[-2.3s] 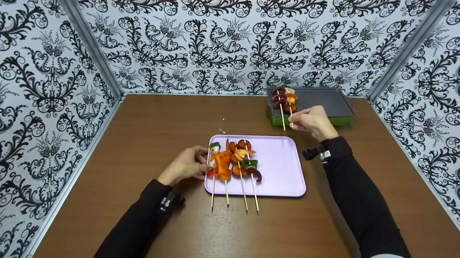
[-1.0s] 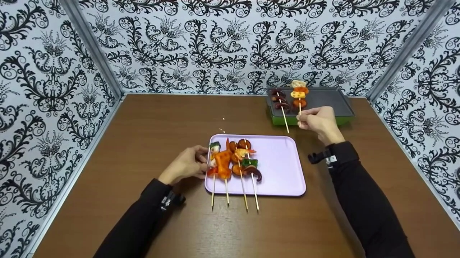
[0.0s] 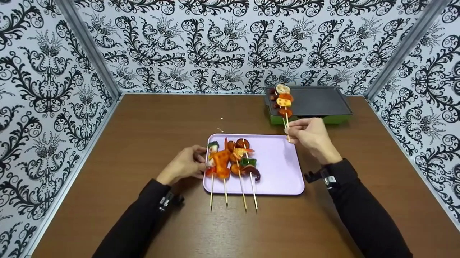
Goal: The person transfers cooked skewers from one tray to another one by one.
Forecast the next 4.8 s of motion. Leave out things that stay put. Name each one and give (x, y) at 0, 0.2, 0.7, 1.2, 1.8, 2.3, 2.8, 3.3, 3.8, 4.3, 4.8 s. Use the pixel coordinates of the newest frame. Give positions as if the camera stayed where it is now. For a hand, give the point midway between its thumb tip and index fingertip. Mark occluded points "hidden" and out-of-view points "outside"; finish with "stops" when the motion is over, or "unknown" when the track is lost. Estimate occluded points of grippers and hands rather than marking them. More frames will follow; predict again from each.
lotus root and mushroom skewer: (285, 108) (282, 111) (275, 120) (271, 133) (266, 147) (263, 158) (264, 164) stops
right hand: (288, 131) (286, 134) (281, 145) (277, 158) (275, 174) (274, 186) (273, 191) (271, 190) (274, 188) (278, 177) (286, 163)

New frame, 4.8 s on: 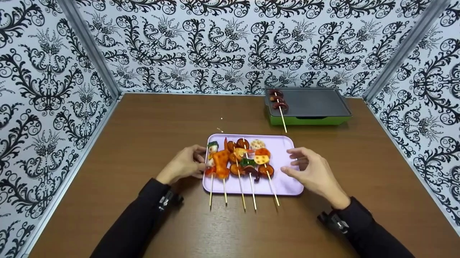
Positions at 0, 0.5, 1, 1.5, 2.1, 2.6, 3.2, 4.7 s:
right hand: (286, 163) (291, 149) (288, 134) (283, 123) (281, 118) (283, 120) (288, 121) (287, 131)

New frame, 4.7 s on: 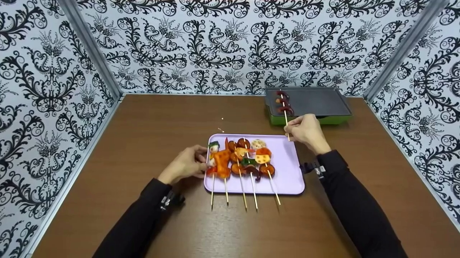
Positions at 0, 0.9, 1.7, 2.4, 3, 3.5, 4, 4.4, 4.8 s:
dark red octopus tentacle skewer: (285, 110) (286, 126) (283, 144) (283, 159) (282, 164) stops
right hand: (288, 131) (291, 151) (290, 171) (293, 185) (292, 190) (290, 192) (288, 192) (288, 192) (290, 189)

